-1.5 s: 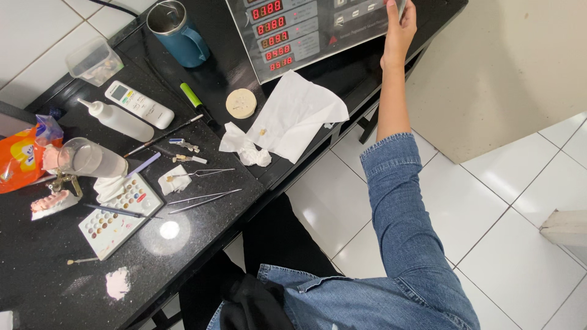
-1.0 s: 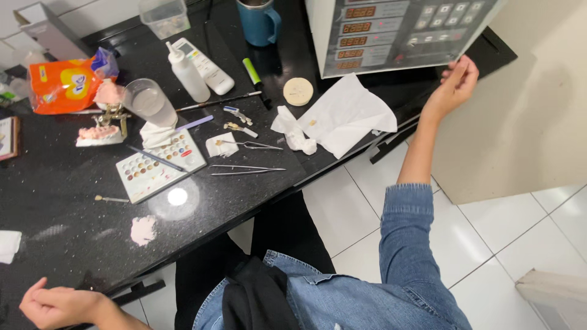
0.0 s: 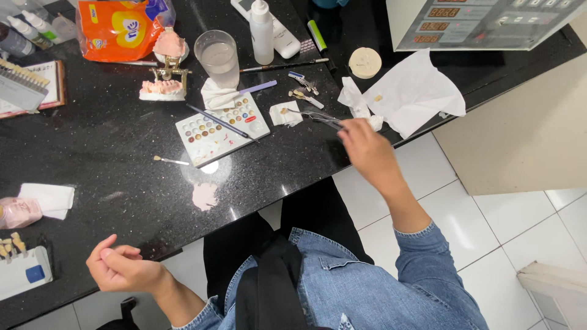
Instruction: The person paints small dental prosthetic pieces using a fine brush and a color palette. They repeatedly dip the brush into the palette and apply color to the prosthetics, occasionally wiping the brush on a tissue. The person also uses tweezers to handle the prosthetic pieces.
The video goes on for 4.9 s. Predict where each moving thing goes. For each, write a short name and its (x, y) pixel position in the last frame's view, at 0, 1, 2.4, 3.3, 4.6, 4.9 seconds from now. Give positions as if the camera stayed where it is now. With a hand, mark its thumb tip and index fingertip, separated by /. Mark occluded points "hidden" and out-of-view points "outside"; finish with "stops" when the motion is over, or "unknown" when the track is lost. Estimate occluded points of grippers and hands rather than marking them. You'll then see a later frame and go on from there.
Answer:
long metal tweezers: (328, 121) (389, 104) (385, 104) (395, 103) (399, 106) (404, 111)
single small dental crown: (378, 98) (378, 98) (378, 98) (376, 90) (378, 87) (381, 87)
left hand: (103, 248)/(114, 235) (112, 167)/(122, 161) (118, 162)/(126, 156) stops
right hand: (341, 134)/(344, 122) (389, 110)/(395, 104) (386, 109)/(391, 104) (397, 108)/(402, 104) (403, 112)/(404, 112) (408, 114)/(403, 115)

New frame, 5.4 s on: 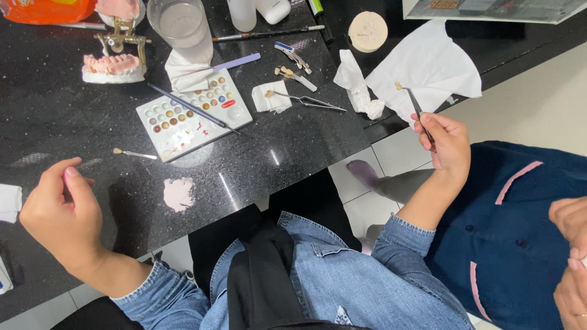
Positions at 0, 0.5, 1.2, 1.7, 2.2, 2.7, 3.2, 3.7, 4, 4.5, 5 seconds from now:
long metal tweezers: (418, 111) (421, 100) (289, 166) (281, 156) (291, 139) stops
cross-locking tweezers: (314, 102) (314, 102) (314, 102) (314, 102) (319, 106) (323, 91) (321, 91) (313, 97) (311, 97) (316, 92) (309, 78)
two-tooth dental bridge: (269, 93) (269, 93) (269, 93) (269, 93) (269, 93) (269, 93) (269, 93) (266, 95) (265, 97) (272, 91) (265, 79)
single small dental crown: (398, 85) (417, 66) stops
left hand: (68, 180)/(79, 171) (76, 179)/(85, 172) (60, 235)/(58, 223) (52, 254)/(50, 245) (63, 226)/(58, 226) (94, 151)/(87, 151) (127, 144)/(119, 144) (135, 143)/(130, 143) (139, 143)/(135, 141) (147, 145)/(141, 146) (126, 138)/(131, 137)
right hand: (424, 115)/(416, 116) (424, 110)/(427, 110) (297, 185)/(298, 175) (285, 178)/(281, 166) (318, 125)/(320, 110) (324, 107)/(322, 96) (323, 106)/(324, 95) (312, 114)/(308, 97) (310, 118)/(309, 98) (323, 109)/(318, 95) (312, 95)/(307, 85)

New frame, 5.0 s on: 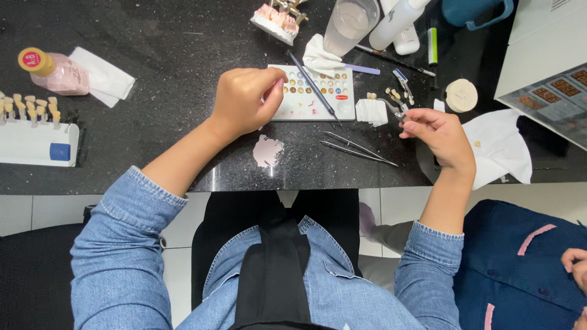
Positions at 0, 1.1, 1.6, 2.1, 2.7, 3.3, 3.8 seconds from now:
cross-locking tweezers: (400, 112) (340, 87) (311, 114) (312, 118) (311, 122) (304, 115) (300, 113)
two-tooth dental bridge: (371, 95) (316, 59) (286, 97) (288, 110) (286, 116) (277, 107) (275, 109)
left hand: (279, 81)/(282, 82) (274, 74)/(276, 61) (307, 122)/(314, 101) (303, 123)/(311, 102) (301, 123)/(312, 100) (305, 120)/(310, 103) (304, 114)/(308, 99)
right hand: (407, 125)/(404, 116) (349, 92)/(336, 91) (320, 117)/(305, 121) (323, 124)/(311, 129) (326, 129)/(312, 131) (320, 122)/(315, 128) (317, 122)/(313, 110)

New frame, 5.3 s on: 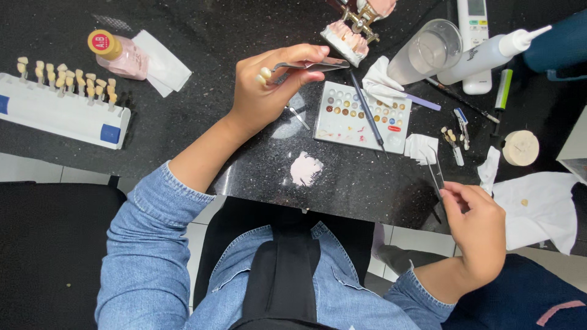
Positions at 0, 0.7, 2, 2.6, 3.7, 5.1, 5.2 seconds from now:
cross-locking tweezers: (309, 65) (330, 98) (345, 120) (345, 111) (338, 97) (337, 107) (339, 107)
fine brush with blue-gray handle: (367, 110) (367, 105) (490, 54) (505, 60) (545, 52) (455, 91) (452, 88)
two-tooth dental bridge: (263, 75) (298, 112) (311, 126) (308, 121) (300, 105) (305, 115) (306, 116)
left hand: (317, 75)/(318, 55) (337, 107)/(342, 89) (346, 129)/(354, 113) (345, 120)/(353, 104) (344, 107)/(347, 90) (347, 116)/(353, 100) (346, 118)/(352, 102)
right hand: (443, 192)/(445, 182) (379, 129)/(384, 125) (452, 47)/(456, 40) (468, 49)/(474, 42) (539, 40)/(526, 47) (427, 83)/(427, 78) (425, 85)/(426, 79)

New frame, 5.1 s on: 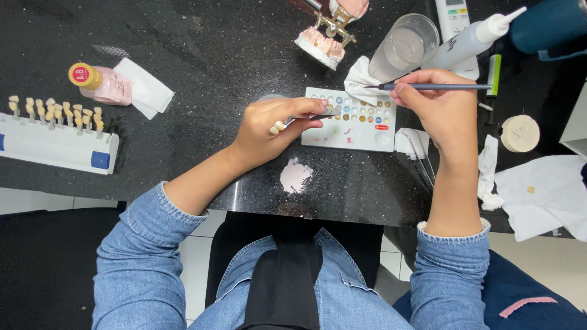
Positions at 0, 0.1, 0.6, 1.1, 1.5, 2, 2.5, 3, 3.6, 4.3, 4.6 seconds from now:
cross-locking tweezers: (307, 116) (310, 117) (314, 126) (309, 130) (301, 120) (297, 114) (304, 129) (310, 135) (328, 174) (326, 169) (325, 168)
fine brush with blue-gray handle: (431, 87) (429, 85) (434, 80) (427, 81) (431, 79) (426, 82) (436, 86) (454, 86) (398, 180) (395, 185) (393, 185)
two-tooth dental bridge: (276, 127) (277, 128) (285, 138) (288, 149) (276, 139) (271, 138) (286, 148) (289, 148) (313, 178) (312, 173) (312, 172)
left hand: (318, 125)/(322, 109) (319, 127)/(321, 110) (319, 135)/(323, 119) (318, 139)/(323, 122) (311, 128)/(312, 110) (308, 122)/(308, 106) (315, 132)/(320, 115) (319, 143)/(325, 128) (325, 180)/(339, 169) (321, 176)/(339, 162) (319, 174)/(340, 163)
right hand: (400, 83)/(400, 78) (399, 85)/(400, 79) (402, 77)/(403, 76) (398, 76)/(400, 74) (399, 74)/(404, 72) (397, 78)/(401, 76) (401, 83)/(404, 80) (435, 78)/(431, 74) (353, 181)/(373, 178) (346, 181)/(361, 178) (344, 182)/(359, 179)

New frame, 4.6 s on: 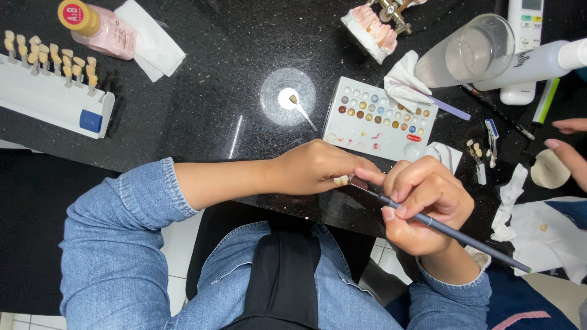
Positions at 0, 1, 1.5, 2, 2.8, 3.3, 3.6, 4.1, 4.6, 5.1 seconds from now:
fine brush with blue-gray handle: (447, 230) (453, 223) (450, 215) (452, 212) (457, 211) (451, 212) (452, 210) (451, 210) (501, 202) (554, 56)
left hand: (348, 183)/(378, 179) (348, 181)/(376, 176) (349, 179)/(374, 175) (349, 177)/(374, 175) (346, 176)/(374, 171) (347, 178)/(373, 172) (349, 177)/(372, 171) (350, 179)/(373, 171) (349, 176)/(373, 170) (357, 190)/(371, 179)
right hand: (384, 208)/(405, 211) (390, 207)/(410, 210) (390, 204)/(410, 205) (389, 201)/(410, 202) (391, 203)/(411, 204) (389, 202)/(409, 205) (390, 203)/(410, 203) (388, 202)/(409, 203) (447, 178)/(468, 178) (495, 54)/(509, 56)

